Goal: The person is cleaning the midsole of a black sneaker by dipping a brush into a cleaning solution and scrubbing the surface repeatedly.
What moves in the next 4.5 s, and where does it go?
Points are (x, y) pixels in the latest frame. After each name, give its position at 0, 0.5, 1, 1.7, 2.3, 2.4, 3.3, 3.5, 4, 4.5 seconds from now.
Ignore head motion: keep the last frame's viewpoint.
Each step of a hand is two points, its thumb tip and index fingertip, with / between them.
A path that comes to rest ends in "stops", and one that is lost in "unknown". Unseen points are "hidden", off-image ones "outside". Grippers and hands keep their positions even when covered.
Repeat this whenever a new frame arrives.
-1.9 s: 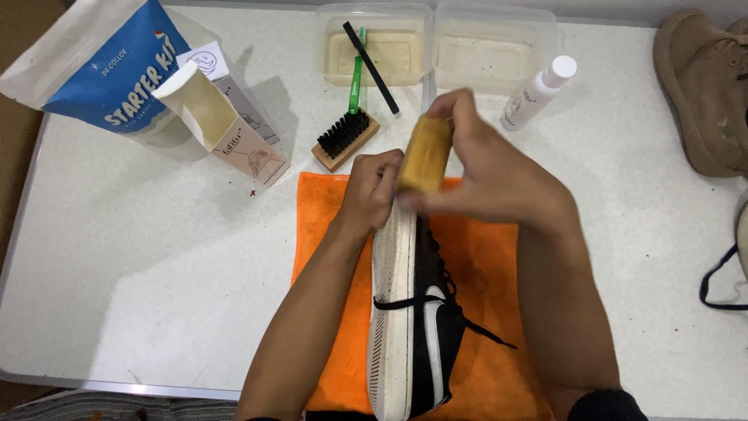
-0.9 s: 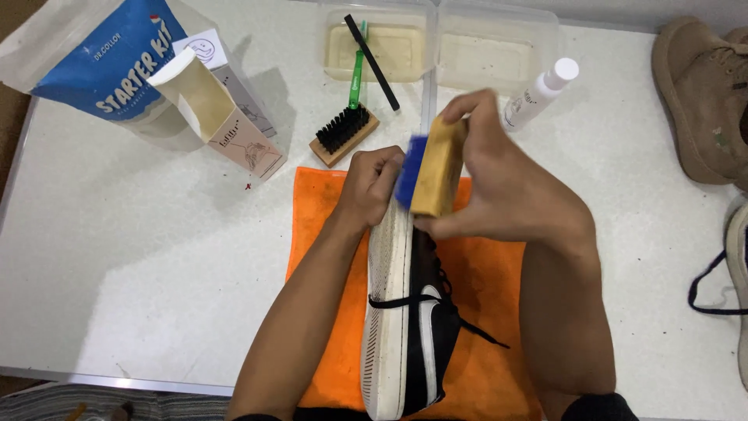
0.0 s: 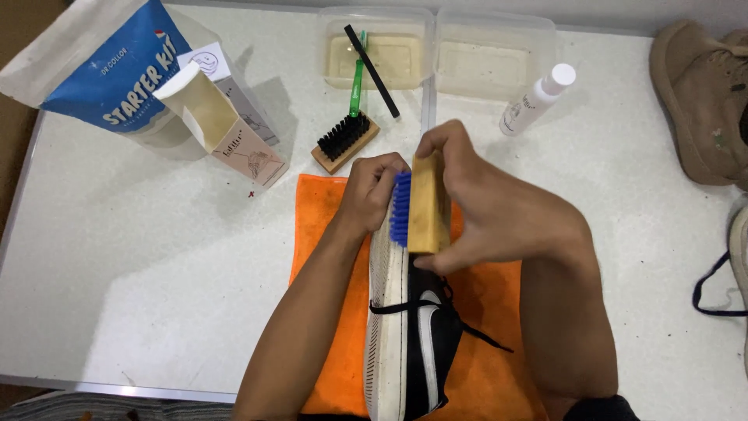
black sneaker with white sole: (408, 306) (409, 308) (409, 306) (408, 307) (406, 304) (406, 304) (400, 307) (399, 310) (396, 281) (398, 282)
wooden brush with blue bristles: (422, 203) (424, 191) (427, 180) (414, 199) (422, 166) (416, 192) (449, 160) (447, 163) (431, 140) (426, 139)
left hand: (400, 164)/(407, 188) (399, 164)/(396, 190) (399, 161)/(390, 189) (397, 157)/(391, 188) (393, 164)/(392, 188) (391, 162)/(416, 163) (380, 171)/(422, 225) (383, 201)/(431, 214) (383, 148)/(406, 190) (390, 154)/(413, 190)
right hand: (420, 266)/(420, 166) (418, 247)/(420, 143) (417, 237)/(423, 133) (405, 261)/(403, 146) (401, 209)/(425, 112) (415, 246)/(409, 134) (439, 200)/(461, 100) (437, 208)/(457, 101) (426, 137)/(421, 118) (424, 136)/(410, 120)

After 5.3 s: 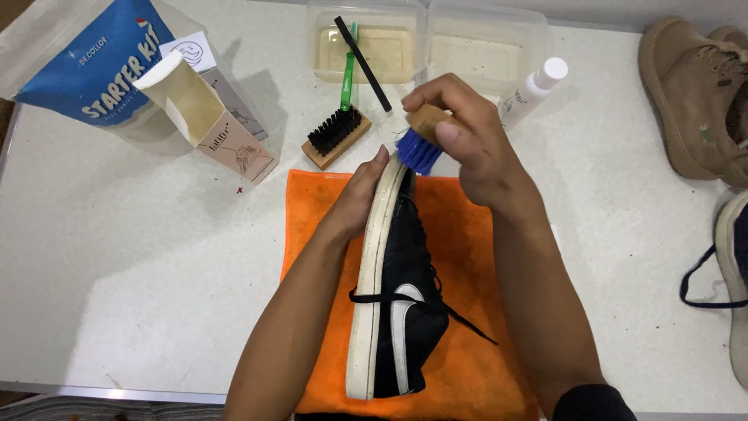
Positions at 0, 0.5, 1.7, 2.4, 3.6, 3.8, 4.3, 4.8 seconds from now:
wooden brush with blue bristles: (427, 134) (425, 133) (421, 154) (450, 129) (423, 156) (435, 127) (422, 137) (421, 147)
left hand: (385, 146)/(404, 187) (388, 148)/(406, 187) (391, 143)/(424, 171) (400, 145)/(415, 185) (395, 143)/(427, 165) (396, 142)/(416, 181) (385, 151)/(400, 140) (392, 139)/(422, 171)
right hand: (442, 123)/(407, 111) (408, 156)/(412, 101) (413, 204)/(401, 101) (429, 162)/(438, 95) (411, 196)/(403, 128) (414, 144)/(426, 100) (403, 168)/(402, 103) (406, 178)/(407, 134)

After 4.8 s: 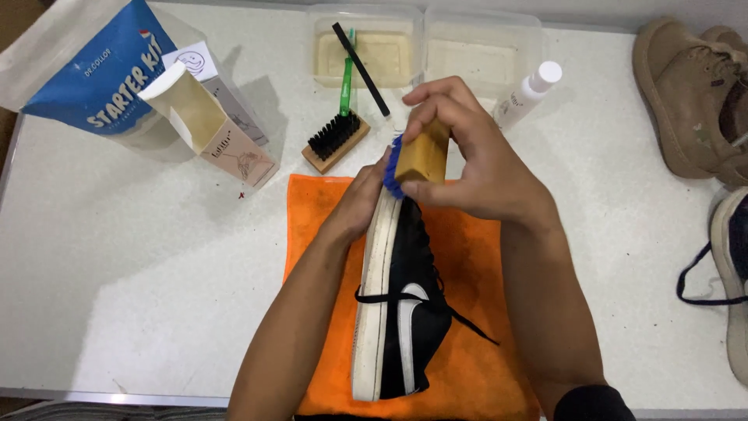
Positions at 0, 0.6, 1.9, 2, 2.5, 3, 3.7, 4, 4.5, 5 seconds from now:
wooden brush with blue bristles: (420, 153) (432, 145) (428, 140) (438, 132) (431, 137) (424, 141) (431, 148) (422, 140) (441, 138) (429, 150)
left hand: (391, 144)/(421, 175) (393, 149)/(425, 172) (390, 150)/(411, 183) (395, 151)/(417, 175) (393, 147)/(417, 177) (392, 148)/(419, 141) (388, 149)/(414, 155) (391, 149)/(418, 175) (392, 148)/(424, 178) (385, 150)/(413, 170)
right hand: (405, 184)/(406, 141) (416, 166)/(423, 132) (409, 162)/(414, 124) (416, 151)/(420, 109) (414, 159)/(417, 116) (416, 165)/(427, 114) (410, 179)/(415, 122) (411, 167)/(420, 106) (431, 153)/(437, 109) (408, 161)/(411, 145)

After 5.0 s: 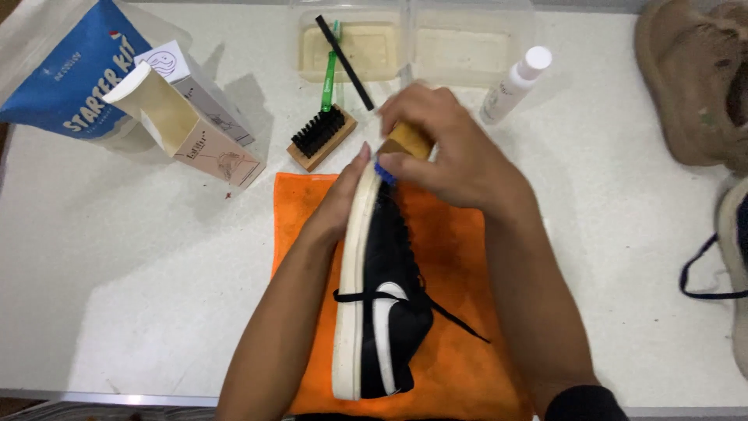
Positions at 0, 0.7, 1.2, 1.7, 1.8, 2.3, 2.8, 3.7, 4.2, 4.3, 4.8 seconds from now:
wooden brush with blue bristles: (403, 145) (385, 137) (393, 138) (400, 149) (396, 143) (402, 127) (399, 126) (386, 145) (423, 116) (401, 127) (398, 142)
left hand: (369, 145)/(400, 165) (373, 149)/(402, 179) (362, 140)/(400, 170) (361, 145)/(409, 167) (354, 152)/(395, 190) (331, 160)/(391, 190) (335, 164)/(393, 187) (336, 163)/(405, 183) (339, 165)/(404, 184) (340, 164)/(406, 183) (344, 163)/(406, 191)
right hand: (382, 157)/(386, 140) (369, 168)/(377, 115) (369, 164)/(361, 121) (380, 174)/(373, 109) (400, 149)/(379, 106) (372, 145)/(378, 97) (383, 128)/(378, 91) (389, 155)/(382, 101) (424, 127)/(438, 65) (395, 149)/(406, 84) (403, 165)/(404, 95)

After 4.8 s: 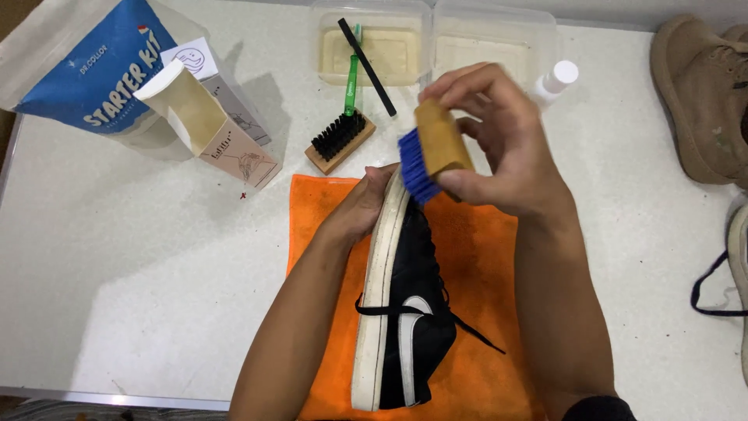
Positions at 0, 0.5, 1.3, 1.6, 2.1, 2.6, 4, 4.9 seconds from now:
wooden brush with blue bristles: (435, 150) (426, 144) (434, 143) (446, 128) (432, 143) (438, 145) (466, 123) (441, 137)
left hand: (371, 167)/(425, 197) (365, 168)/(420, 194) (376, 169)/(417, 200) (376, 166)/(412, 195) (375, 167)/(407, 198) (380, 175)/(423, 194) (387, 183)/(430, 186) (390, 179)/(429, 185)
right hand: (440, 174)/(443, 102) (427, 145)/(421, 110) (441, 136)/(421, 113) (429, 135)/(442, 110) (430, 142)/(424, 114) (423, 160)/(428, 114) (440, 166)/(477, 76) (423, 145)/(436, 95)

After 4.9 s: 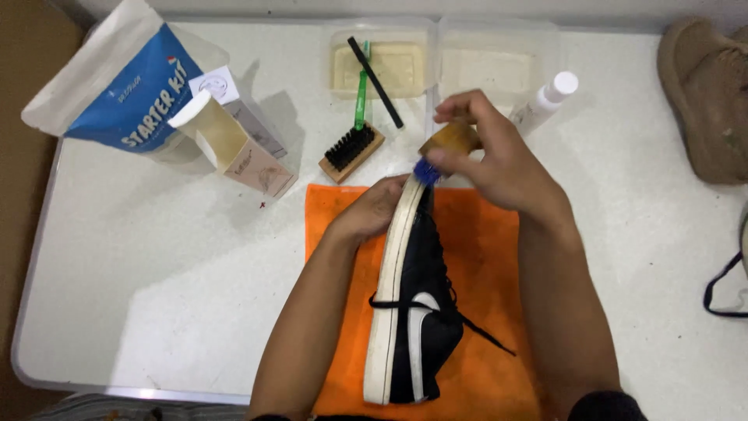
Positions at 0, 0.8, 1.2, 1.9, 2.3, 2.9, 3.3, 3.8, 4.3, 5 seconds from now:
wooden brush with blue bristles: (445, 149) (434, 150) (433, 149) (434, 160) (429, 171) (441, 150) (450, 144) (460, 143) (437, 154) (441, 140)
left hand: (399, 188)/(438, 191) (404, 182)/(422, 202) (393, 184)/(418, 202) (394, 182)/(432, 195) (393, 182)/(433, 194) (393, 184)/(423, 199) (393, 186)/(432, 193) (392, 185)/(434, 194) (395, 186)/(419, 201) (396, 186)/(439, 190)
right hand: (429, 156)/(440, 109) (421, 147)/(423, 131) (419, 159)/(423, 133) (420, 186)/(417, 138) (411, 202)/(406, 149) (419, 169)/(427, 129) (424, 164)/(440, 121) (433, 167)/(453, 117) (428, 160)/(416, 132) (420, 156)/(433, 122)

